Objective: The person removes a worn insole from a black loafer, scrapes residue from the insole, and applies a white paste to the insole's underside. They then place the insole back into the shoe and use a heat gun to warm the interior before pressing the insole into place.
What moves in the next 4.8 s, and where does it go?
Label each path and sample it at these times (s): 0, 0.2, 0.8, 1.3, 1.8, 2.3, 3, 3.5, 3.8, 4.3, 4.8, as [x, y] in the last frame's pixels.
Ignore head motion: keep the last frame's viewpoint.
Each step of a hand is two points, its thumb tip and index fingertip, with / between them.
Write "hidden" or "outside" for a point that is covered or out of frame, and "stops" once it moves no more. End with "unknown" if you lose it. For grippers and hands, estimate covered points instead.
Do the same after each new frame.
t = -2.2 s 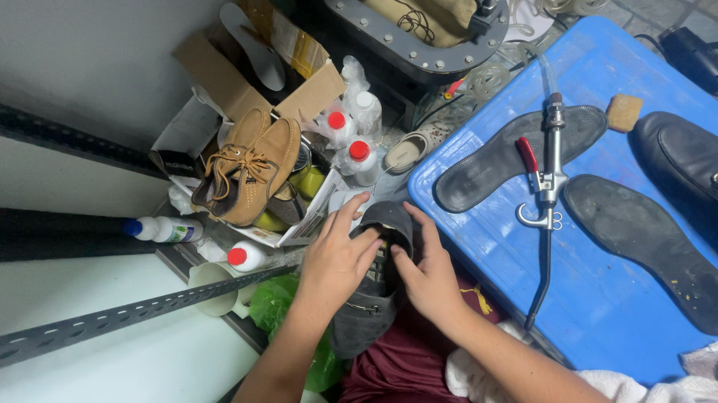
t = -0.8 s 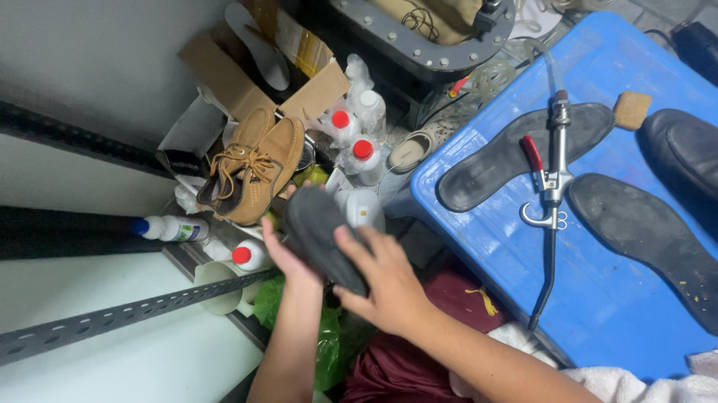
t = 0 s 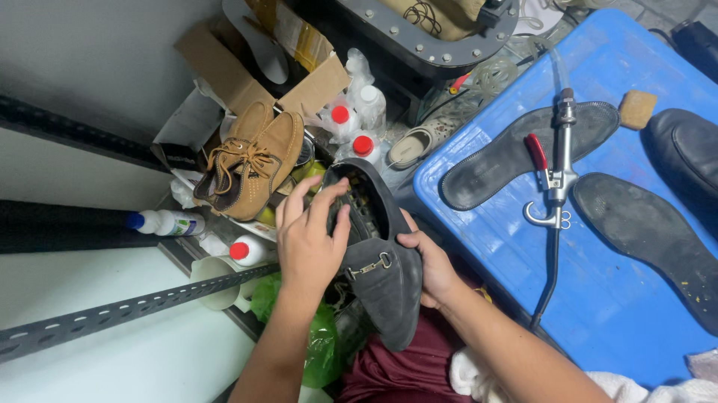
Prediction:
black loafer with metal buckle: [379, 252] [377, 256] [376, 258] [377, 258] [413, 270] [586, 318] [601, 340] [601, 341] [610, 331] [603, 334] [605, 335]
left hand: [343, 209]/[339, 189] [349, 200]/[344, 177] [341, 203]/[330, 192] [346, 201]/[332, 185] [387, 206]/[358, 197] [587, 235]/[587, 229] [604, 248]/[604, 224] [601, 253]/[609, 228] [622, 262]/[639, 238] [615, 266]/[625, 237] [621, 263]/[629, 239]
right hand: [404, 235]/[383, 205] [399, 242]/[382, 209] [396, 247]/[375, 218] [397, 248]/[376, 213] [430, 282]/[419, 222] [611, 324]/[601, 264] [641, 334]/[605, 282] [641, 332]/[608, 284] [647, 338]/[622, 292] [643, 346]/[623, 296] [642, 344]/[621, 297]

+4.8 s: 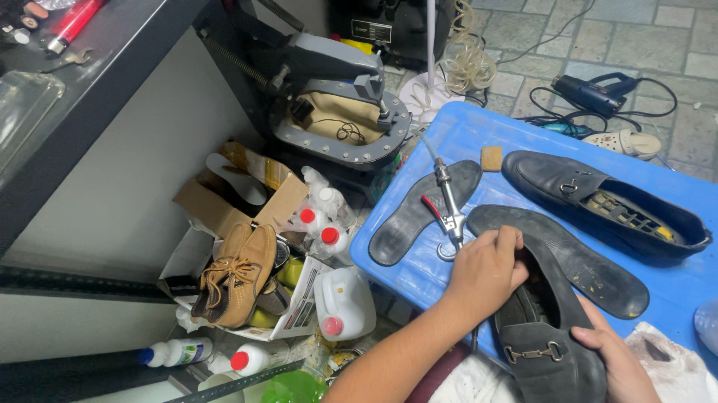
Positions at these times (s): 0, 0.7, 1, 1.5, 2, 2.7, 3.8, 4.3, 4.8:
black loafer with metal buckle: [544, 330] [541, 327] [538, 320] [350, 302] [337, 268] [328, 265] [550, 302] [535, 310] [535, 310]
left hand: [521, 262]/[515, 241] [292, 276]/[288, 266] [340, 282]/[340, 264] [294, 276]/[327, 243] [258, 288]/[289, 253] [254, 285]/[289, 245] [298, 245]/[283, 217] [134, 76]/[115, 47] [277, 169]/[272, 144]
right hand: [582, 330]/[561, 293] [538, 333]/[567, 302] [536, 325]/[534, 299] [374, 362]/[364, 288] [363, 345]/[372, 271] [358, 334]/[373, 251] [604, 323]/[595, 283] [583, 334]/[592, 301] [578, 315]/[582, 288]

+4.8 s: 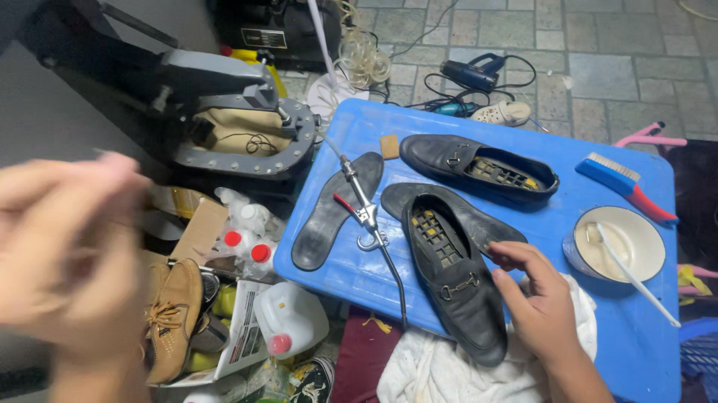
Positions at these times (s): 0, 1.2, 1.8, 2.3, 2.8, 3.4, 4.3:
black loafer with metal buckle: [453, 275] [457, 287] [462, 289] [463, 289] [464, 290] [464, 290] [460, 277]
small thin metal pick: [103, 154] hidden [452, 234] [442, 239] [439, 232] [437, 231] hidden
left hand: [130, 217]/[110, 194] [421, 242]/[426, 217] [429, 256]/[428, 221] [431, 254]/[429, 222] [431, 255]/[429, 221] [435, 238]/[433, 231] [333, 274]/[334, 264]
right hand: [494, 274]/[492, 248] [461, 249]/[460, 243] [455, 239]/[452, 230] [453, 246]/[447, 236] [457, 242]/[445, 232] [457, 243]/[443, 233] [457, 228]/[444, 209]

